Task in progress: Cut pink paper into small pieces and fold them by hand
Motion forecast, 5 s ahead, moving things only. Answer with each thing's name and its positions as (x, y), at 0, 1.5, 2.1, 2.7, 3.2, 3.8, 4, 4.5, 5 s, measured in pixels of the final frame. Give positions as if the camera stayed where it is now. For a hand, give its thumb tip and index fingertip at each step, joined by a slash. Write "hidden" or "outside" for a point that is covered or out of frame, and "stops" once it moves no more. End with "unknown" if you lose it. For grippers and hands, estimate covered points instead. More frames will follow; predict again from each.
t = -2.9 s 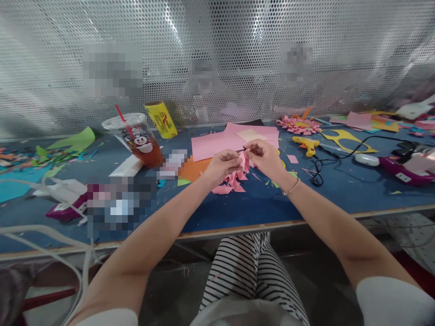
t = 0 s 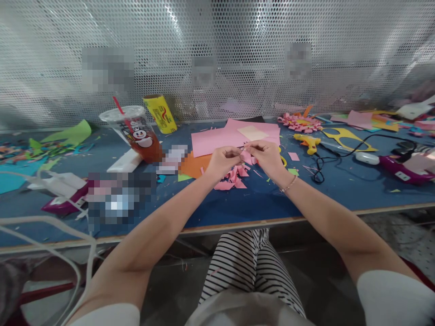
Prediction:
small pink paper piece: (245, 151) (242, 148) (240, 147) (241, 148) (239, 148) (241, 148) (240, 148) (239, 150) (235, 154)
left hand: (246, 158)/(244, 155) (238, 151)/(236, 148) (241, 152)/(236, 150) (242, 152)/(238, 154) (241, 150)/(235, 155) (242, 151)/(237, 154) (241, 151)/(236, 153) (239, 150)/(233, 152) (234, 146)/(231, 155)
right hand: (247, 148)/(244, 147) (245, 150)/(245, 145) (245, 150)/(246, 148) (246, 150)/(245, 148) (244, 150)/(243, 148) (243, 150)/(242, 149) (244, 151)/(242, 147) (247, 145)/(243, 144) (239, 155)/(242, 159)

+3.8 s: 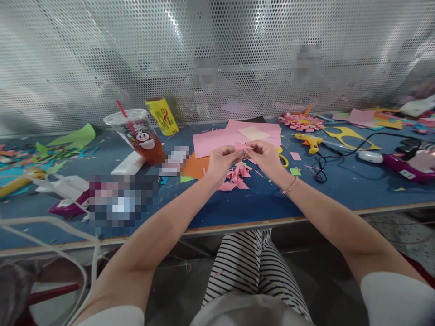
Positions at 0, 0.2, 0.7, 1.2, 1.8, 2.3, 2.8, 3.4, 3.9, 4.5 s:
small pink paper piece: (243, 149) (242, 149) (241, 150) (237, 155) (226, 144) (227, 143) (220, 139) (221, 140) (222, 140) (226, 147)
scissors with red and yellow handles: (282, 160) (282, 160) (282, 160) (282, 160) (259, 153) (263, 149) (243, 154) (244, 155) (245, 154) (259, 151)
left hand: (244, 152)/(239, 155) (243, 152)/(238, 154) (241, 151)/(235, 153) (236, 146)/(233, 156) (232, 144)/(228, 147) (234, 147)/(230, 147) (227, 142)/(225, 142) (229, 144)/(227, 143) (229, 145)/(227, 144) (226, 145)/(228, 148)
right hand: (245, 151)/(244, 150) (245, 151)/(243, 148) (249, 146)/(245, 145) (241, 156)/(244, 160) (261, 159)/(265, 153) (264, 156)/(269, 157) (241, 161)/(246, 163) (242, 162)/(248, 166) (242, 163)/(252, 168) (260, 156)/(267, 155)

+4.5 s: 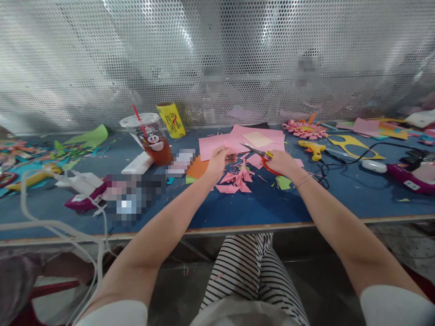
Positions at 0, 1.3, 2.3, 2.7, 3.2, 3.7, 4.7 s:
small pink paper piece: (231, 150) (246, 158) (247, 158) (249, 158) (248, 159) (243, 154) (247, 155)
scissors with red and yellow handles: (263, 156) (284, 163) stops
left hand: (232, 148)/(233, 152) (245, 156)/(246, 157) (246, 157)/(245, 155) (248, 160)/(246, 160) (247, 160)/(244, 164) (244, 157)/(239, 157) (249, 160)/(247, 159)
right hand: (264, 160)/(270, 160) (253, 157)/(250, 158) (255, 156)/(253, 153) (248, 159)/(254, 162) (248, 157)/(252, 163) (250, 166)/(245, 160) (251, 157)/(252, 158)

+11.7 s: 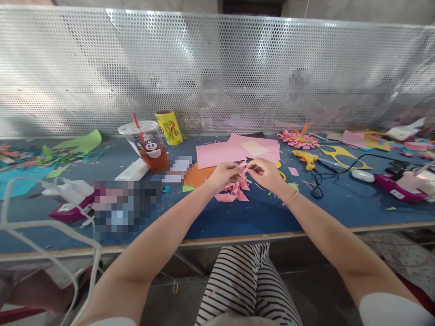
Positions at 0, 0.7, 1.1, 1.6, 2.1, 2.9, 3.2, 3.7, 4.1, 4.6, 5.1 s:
left hand: (246, 169)/(244, 172) (247, 173)/(246, 173) (247, 173)/(245, 174) (244, 170)/(243, 172) (244, 168)/(242, 170) (245, 168)/(240, 172) (247, 170)/(243, 174) (248, 168)/(246, 173) (249, 170)/(245, 175) (247, 166)/(246, 172) (246, 167)/(247, 163)

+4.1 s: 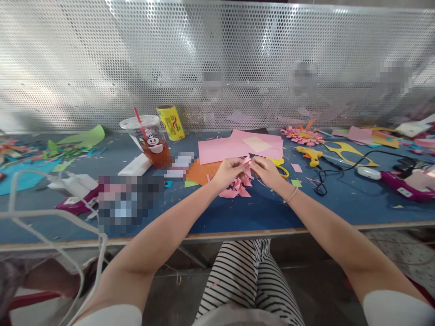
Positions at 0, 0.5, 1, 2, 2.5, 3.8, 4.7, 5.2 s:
left hand: (251, 166)/(247, 171) (250, 162)/(249, 168) (248, 162)/(250, 158) (246, 165)/(248, 158) (245, 164)/(245, 155) (248, 164)/(246, 161) (247, 164)/(243, 160) (246, 162)/(243, 160)
right hand: (250, 163)/(254, 171) (252, 163)/(257, 170) (256, 161)/(254, 160) (257, 161)/(254, 161) (252, 163)/(252, 160) (253, 166)/(252, 164) (251, 165)/(250, 165) (252, 164)/(248, 163)

